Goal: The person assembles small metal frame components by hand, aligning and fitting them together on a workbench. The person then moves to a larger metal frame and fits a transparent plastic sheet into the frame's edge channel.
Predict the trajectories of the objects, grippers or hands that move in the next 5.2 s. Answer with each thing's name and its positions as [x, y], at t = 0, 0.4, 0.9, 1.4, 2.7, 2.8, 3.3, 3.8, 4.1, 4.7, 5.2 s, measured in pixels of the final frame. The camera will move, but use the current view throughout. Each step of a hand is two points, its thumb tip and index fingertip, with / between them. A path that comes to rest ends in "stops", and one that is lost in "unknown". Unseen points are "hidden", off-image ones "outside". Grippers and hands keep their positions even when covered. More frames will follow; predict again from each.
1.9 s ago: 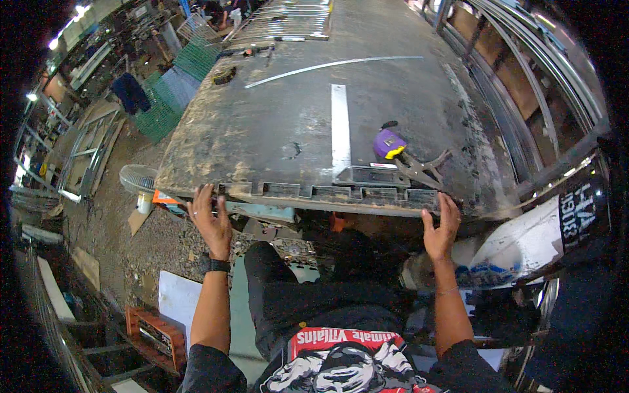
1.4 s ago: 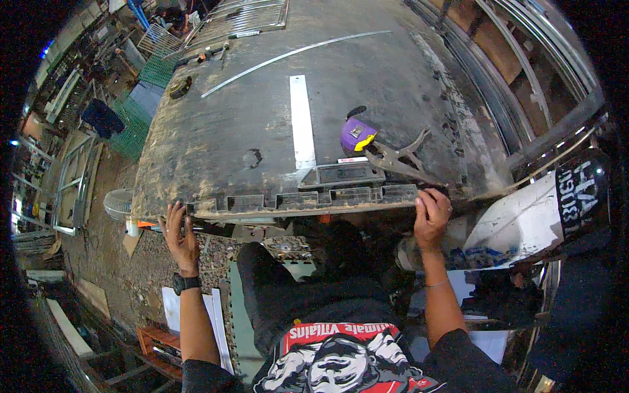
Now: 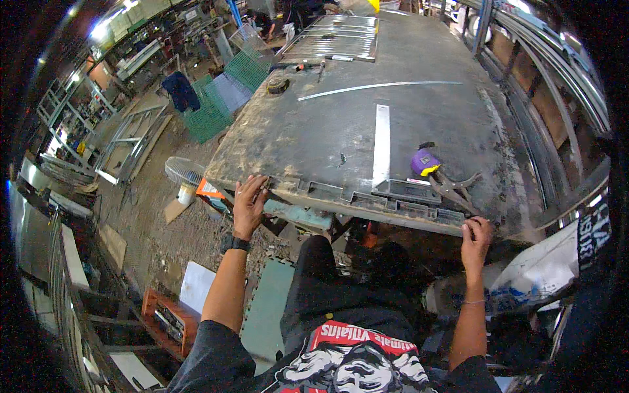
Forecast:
metal strip bent into square notches: [371, 203] [373, 207] [362, 204] [361, 200] [360, 201] [359, 197] [371, 199] [362, 203] [357, 205] [351, 209] [368, 226]
left hand: [265, 191]/[265, 178] [269, 193]/[265, 183] [265, 166]/[260, 169] [263, 163]/[258, 163] [261, 163]/[258, 164] [263, 164]/[262, 160] [347, 201]/[336, 175] [345, 205]/[334, 181] [341, 207]/[331, 186] [342, 214]/[328, 191] [335, 225]/[330, 203]
right hand: [465, 228]/[467, 224] [468, 228]/[471, 221] [466, 214]/[464, 215] [465, 205]/[463, 207] [462, 207]/[461, 202] [450, 212]/[456, 201] [406, 213]/[422, 199] [378, 215]/[393, 190] [363, 213]/[370, 203] [365, 218]/[373, 213] [380, 236]/[385, 232]

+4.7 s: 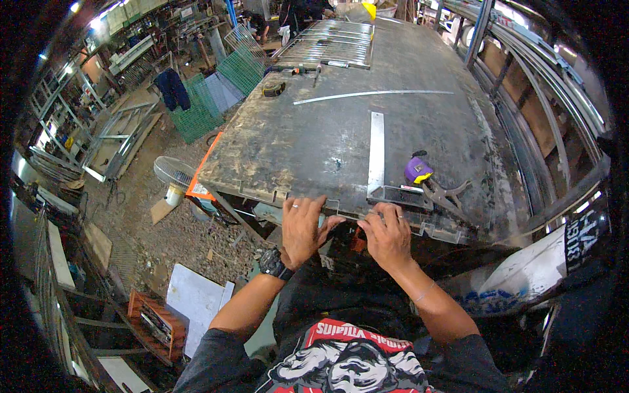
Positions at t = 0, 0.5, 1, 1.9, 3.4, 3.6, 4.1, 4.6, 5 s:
metal strip bent into square notches: [347, 214] [365, 231] [351, 251] [355, 242] [363, 259] [365, 255] [360, 246] [350, 227] [351, 222]
left hand: [338, 219]/[325, 196] [332, 230]/[328, 209] [339, 257]/[338, 248] [334, 256]/[334, 241] [345, 264]/[341, 231] [344, 259]/[339, 229] [339, 247]/[333, 221] [319, 229]/[308, 204] [319, 223]/[303, 199]
right hand: [360, 223]/[368, 219] [376, 240]/[381, 237] [362, 253]/[362, 229] [367, 245]/[364, 221] [383, 263]/[391, 243] [384, 258]/[392, 239] [379, 253]/[390, 229] [407, 242]/[422, 207] [400, 239]/[418, 220]

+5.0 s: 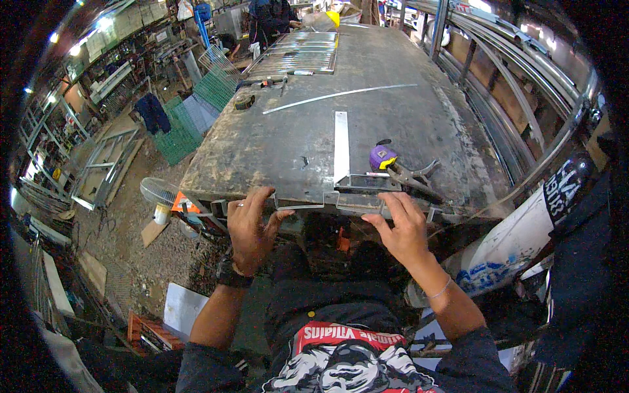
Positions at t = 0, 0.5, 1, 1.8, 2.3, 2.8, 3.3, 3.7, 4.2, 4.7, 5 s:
metal strip bent into square notches: [316, 206] [314, 213] [317, 222] [320, 217] [324, 223] [325, 217] [315, 223] [321, 213] [320, 220] [321, 224] [326, 222]
left hand: [288, 211]/[270, 190] [303, 224]/[293, 185] [315, 235]/[326, 202] [315, 225]/[312, 201] [317, 228]/[308, 208] [308, 222]/[298, 200] [339, 237]/[347, 206] [279, 224]/[255, 182] [277, 219]/[270, 203] [299, 231]/[285, 205] [302, 228]/[289, 204]
right hand: [367, 217]/[381, 197] [376, 216]/[378, 195] [373, 227]/[374, 206] [379, 224]/[384, 195] [371, 224]/[377, 196] [425, 223]/[435, 207] [357, 232]/[358, 219] [393, 221]/[397, 216] [391, 220]/[400, 181] [337, 225]/[339, 204] [341, 224]/[344, 203]

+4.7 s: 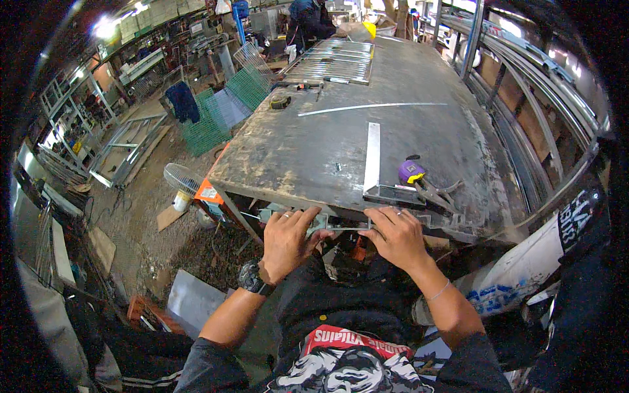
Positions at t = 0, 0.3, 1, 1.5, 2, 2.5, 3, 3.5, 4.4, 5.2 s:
metal strip bent into square notches: [349, 228] [354, 227] [360, 229] [369, 227] [382, 227] [387, 221] [394, 225] [394, 226] [360, 198] [366, 191]
left hand: [327, 233]/[317, 206] [330, 231]/[322, 206] [310, 235]/[283, 195] [272, 204]/[286, 195] [283, 196]/[302, 197] [280, 199]/[305, 185] [276, 214]/[304, 208] [274, 211]/[298, 205] [261, 176]/[265, 171] [303, 192]/[290, 165]
right hand: [364, 231]/[369, 211] [367, 231]/[374, 211] [380, 234]/[386, 216] [383, 236]/[387, 217] [372, 239]/[376, 208] [349, 230]/[351, 217] [335, 239]/[343, 231] [336, 239]/[344, 231] [403, 208]/[407, 198] [413, 210]/[419, 201]

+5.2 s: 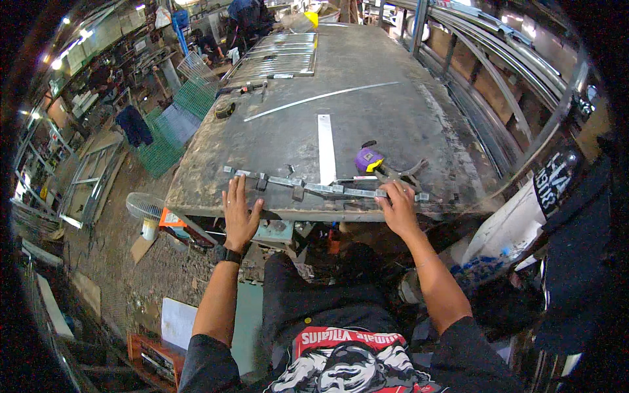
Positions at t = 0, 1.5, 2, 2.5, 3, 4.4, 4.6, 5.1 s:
metal strip bent into square notches: [324, 188] [316, 202] [304, 191] [273, 151] [213, 115] [50, 217] [48, 207] [42, 210]
left hand: [260, 201]/[242, 177] [237, 217]/[235, 212] [236, 213]/[233, 209] [213, 176]/[210, 164] [140, 167]/[137, 159] [33, 278]/[34, 281] [38, 273]/[38, 276] [48, 210]/[40, 200]
right hand: [378, 199]/[382, 189] [387, 207]/[393, 206] [385, 201]/[392, 201] [366, 136]/[368, 130] [293, 88]/[294, 83] [57, 187]/[46, 171] [56, 200]/[51, 188] [49, 198]/[44, 192]

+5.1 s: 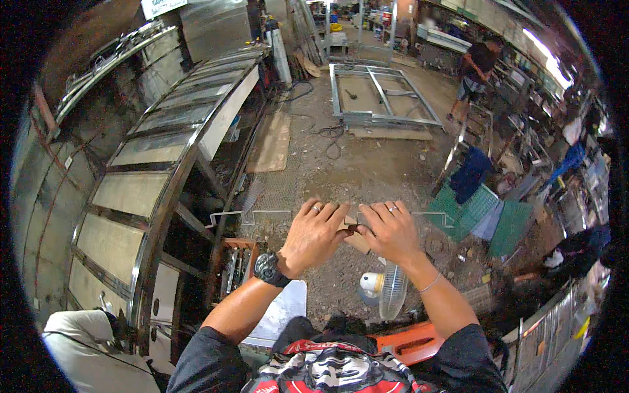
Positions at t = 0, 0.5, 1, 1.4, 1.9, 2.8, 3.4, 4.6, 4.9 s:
metal strip bent into square notches: [334, 218] [317, 170] [301, 116] [304, 112] [331, 98] [311, 59] [304, 46] [324, 27] [326, 24]
left hand: [343, 239]/[348, 205] [326, 175]/[323, 159] [297, 117]/[297, 102] [301, 110]/[296, 111] [306, 103]/[306, 100] [291, 69]/[290, 71] [298, 51]/[297, 50] [313, 29]/[313, 30] [314, 30]/[313, 31]
right hand: [361, 230]/[366, 210] [335, 172]/[341, 156] [313, 120]/[320, 109] [313, 115]/[318, 109] [324, 100]/[326, 96] [337, 117]/[340, 122] [343, 71]/[345, 73] [321, 29]/[321, 31] [325, 24]/[324, 25]

